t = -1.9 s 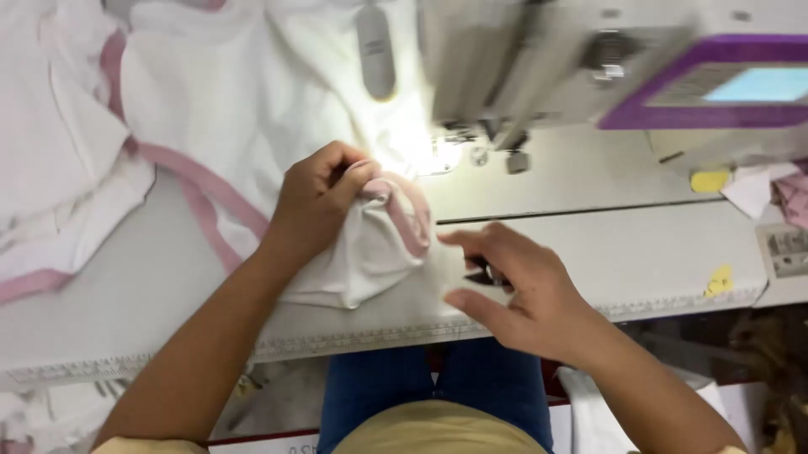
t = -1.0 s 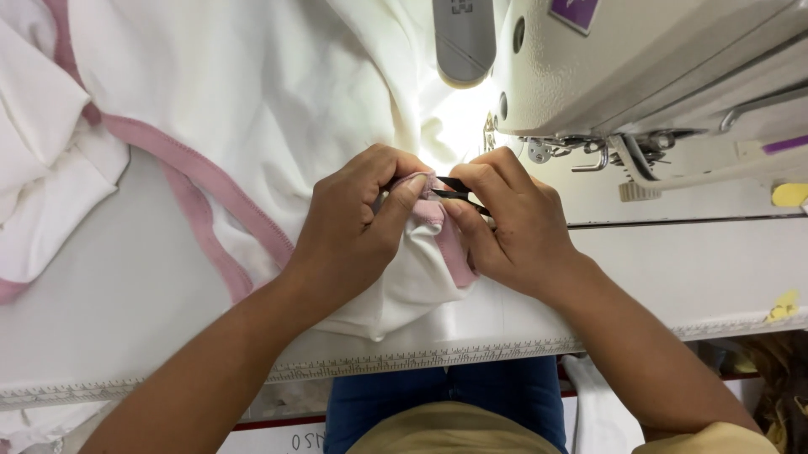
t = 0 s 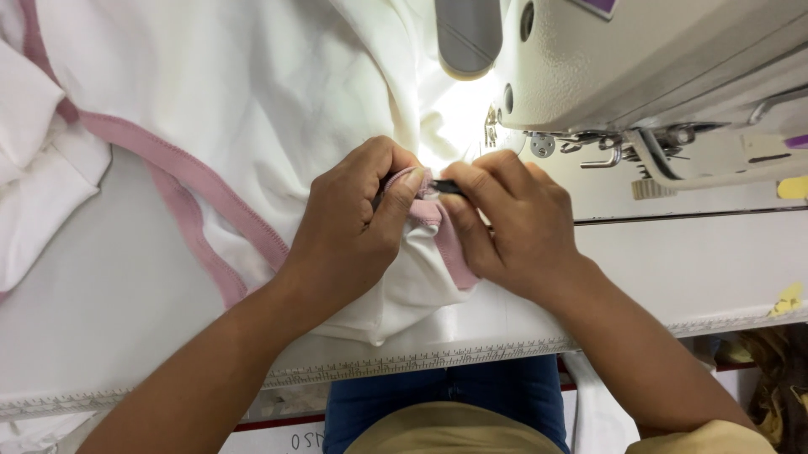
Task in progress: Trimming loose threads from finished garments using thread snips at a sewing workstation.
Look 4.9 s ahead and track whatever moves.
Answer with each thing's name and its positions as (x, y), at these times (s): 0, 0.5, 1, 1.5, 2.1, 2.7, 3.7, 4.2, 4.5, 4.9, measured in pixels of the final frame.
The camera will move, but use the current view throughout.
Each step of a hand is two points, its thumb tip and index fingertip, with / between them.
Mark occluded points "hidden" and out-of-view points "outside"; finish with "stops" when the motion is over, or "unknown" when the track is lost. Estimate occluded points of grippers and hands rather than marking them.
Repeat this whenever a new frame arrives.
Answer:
white shirt with pink trim: (265, 126) (268, 132) (271, 131) (271, 124) (272, 126) (266, 126) (269, 126) (270, 124) (282, 115) (285, 120)
black thread snips: (454, 188) (452, 188) (452, 191) (453, 190) (450, 192) (458, 197) (452, 195) (466, 206) (487, 204) (460, 194)
left hand: (415, 174)/(406, 200) (417, 173)/(410, 199) (418, 176)/(410, 199) (417, 176)/(411, 199) (417, 178)/(412, 200) (420, 182)/(421, 204) (418, 179)/(418, 206) (416, 175)/(426, 197) (415, 174)/(418, 200) (421, 176)/(420, 203)
right hand: (451, 193)/(450, 174) (455, 191)/(451, 167) (452, 197)/(451, 169) (453, 195)/(454, 168) (449, 202)/(452, 171) (451, 199)/(442, 181) (453, 194)/(451, 170) (455, 212)/(453, 184) (452, 208)/(465, 186) (453, 203)/(444, 183)

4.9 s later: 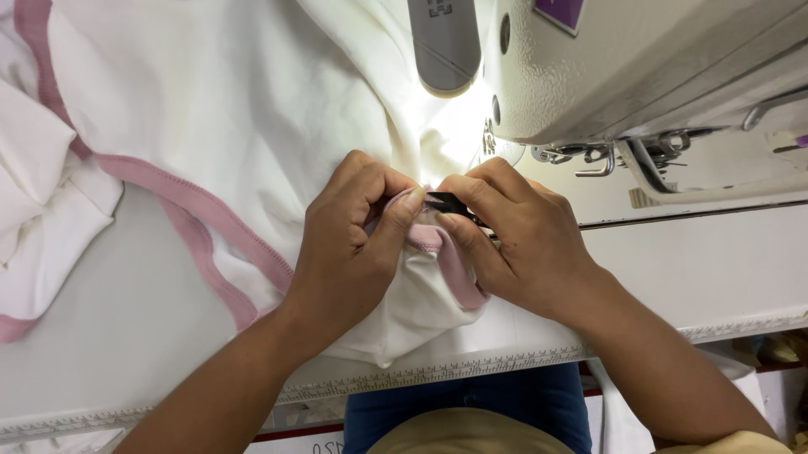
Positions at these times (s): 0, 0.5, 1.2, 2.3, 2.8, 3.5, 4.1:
white shirt with pink trim: (275, 145) (270, 145) (273, 141) (280, 138) (287, 189) (300, 171) (310, 185)
black thread snips: (457, 206) (461, 209) (502, 214) (511, 196) (600, 297) (540, 307) (677, 318)
left hand: (413, 191)/(415, 218) (413, 192)/(413, 220) (427, 197)/(423, 216) (430, 212)/(429, 193) (457, 247)/(447, 247) (453, 264)/(433, 261) (464, 248)/(495, 234)
right hand: (449, 215)/(441, 194) (459, 210)/(443, 193) (448, 220)/(436, 171) (452, 201)/(448, 212) (489, 243)/(480, 236) (506, 265)/(496, 236) (514, 239)/(505, 235)

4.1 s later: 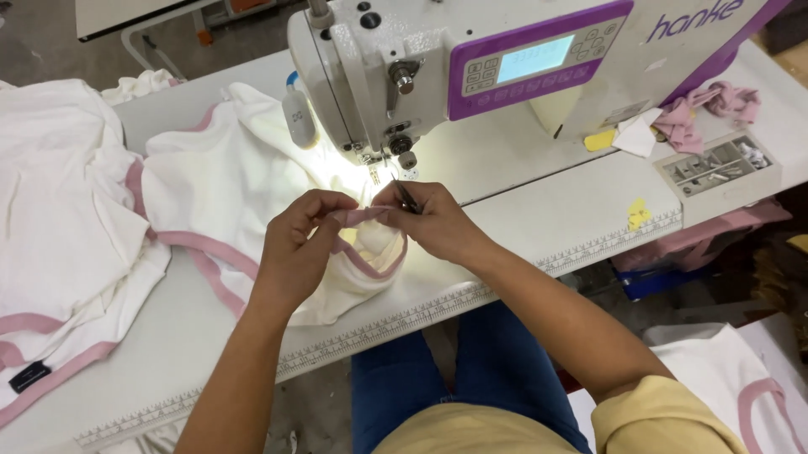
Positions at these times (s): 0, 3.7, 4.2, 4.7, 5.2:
white shirt with pink trim: (252, 195) (294, 231) (262, 197) (253, 208) (250, 195)
black thread snips: (408, 199) (705, 144) (669, 151) (437, 260) (394, 226)
left hand: (339, 216)/(353, 205) (353, 289)/(347, 273) (395, 215)/(387, 234) (366, 208)/(370, 216) (361, 196)/(371, 209)
right hand: (376, 212)/(372, 212) outside (691, 156)/(672, 141) (461, 257)/(439, 242) (389, 247)/(387, 217)

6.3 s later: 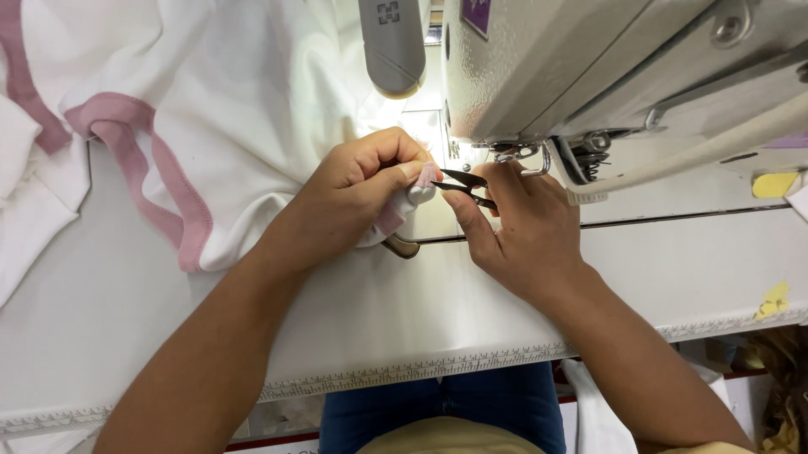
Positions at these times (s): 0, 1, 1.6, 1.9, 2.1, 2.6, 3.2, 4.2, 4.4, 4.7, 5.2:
left hand: (420, 166)/(424, 188) (419, 172)/(423, 195) (423, 173)/(420, 196) (422, 175)/(419, 194) (422, 174)/(419, 194) (421, 176)/(421, 199) (433, 175)/(430, 202) (427, 183)/(428, 206) stops

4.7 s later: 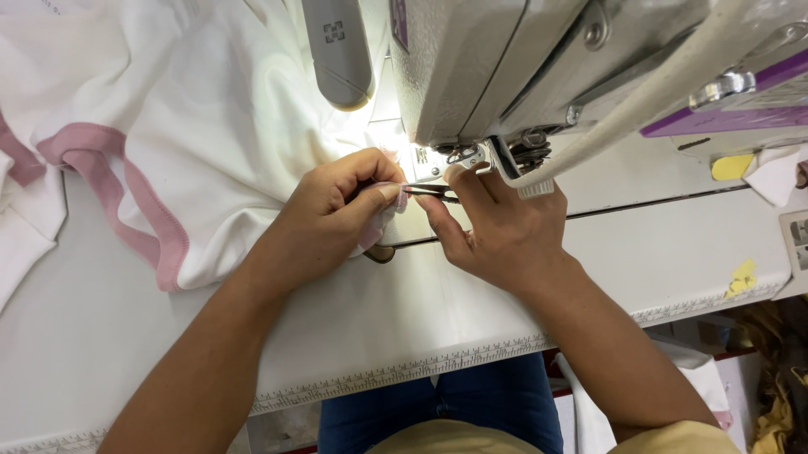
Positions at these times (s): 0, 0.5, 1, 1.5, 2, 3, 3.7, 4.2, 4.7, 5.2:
white shirt with pink trim: (215, 132) (214, 127) (215, 129) (210, 128) (212, 122) (213, 129) (186, 90) (169, 110) (179, 108) (181, 108)
black thread snips: (437, 192) (444, 189) (441, 192) (434, 193) (447, 198) (436, 202) (438, 223) (393, 176) (393, 177) (401, 170)
left hand: (393, 187)/(395, 210) (396, 187)/(396, 211) (400, 188)/(397, 211) (400, 189)/(394, 212) (396, 183)/(399, 200) (395, 184)/(389, 206) (340, 190)/(342, 204) (328, 187)/(322, 203) (329, 182)/(333, 203) (335, 190)/(338, 203)
right hand: (423, 189)/(456, 179) (423, 196)/(449, 185) (426, 199)/(454, 183) (428, 200)/(452, 193) (435, 211)/(438, 190) (428, 205)/(446, 196) (389, 232)/(389, 167) (350, 191)/(360, 197) (351, 187)/(367, 199) (364, 187)/(372, 197)

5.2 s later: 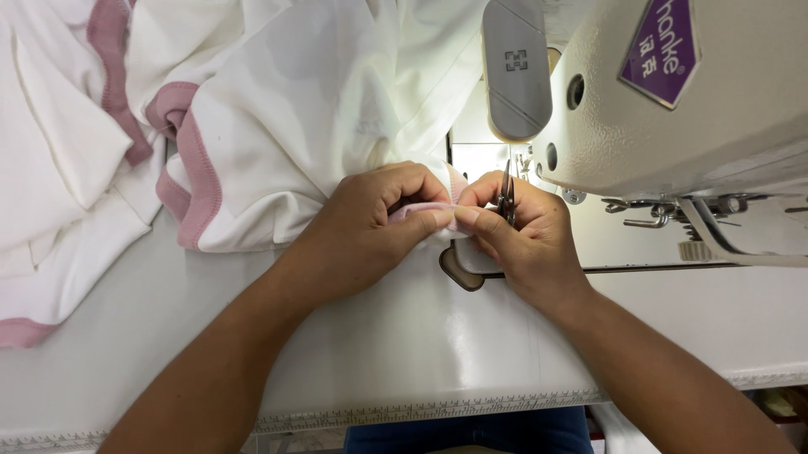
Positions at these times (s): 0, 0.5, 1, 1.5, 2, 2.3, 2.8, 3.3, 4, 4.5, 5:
white shirt with pink trim: (303, 111) (304, 113) (302, 110) (305, 109) (304, 110) (305, 111) (301, 112) (303, 110) (292, 119) (296, 115) (330, 256)
black thread snips: (506, 199) (502, 203) (503, 202) (503, 199) (508, 197) (504, 200) (512, 197) (508, 200) (519, 209) (519, 206) (674, 319)
left hand: (447, 213)/(443, 227) (443, 212)/(443, 229) (449, 218)/(444, 231) (443, 212)/(447, 230) (443, 214)/(446, 233) (444, 206)/(444, 220) (447, 191)/(449, 203) (451, 196)/(451, 209) (427, 161)/(420, 185) (437, 173)/(435, 197) outside
right hand: (464, 211)/(469, 222) (457, 215)/(468, 227) (460, 217)/(468, 227) (459, 214)/(469, 224) (463, 213)/(471, 226) (457, 213)/(466, 226) (462, 209)/(462, 218) (460, 214)/(466, 222) (459, 225)/(449, 222) (458, 220)/(450, 212) (533, 348)/(519, 346)

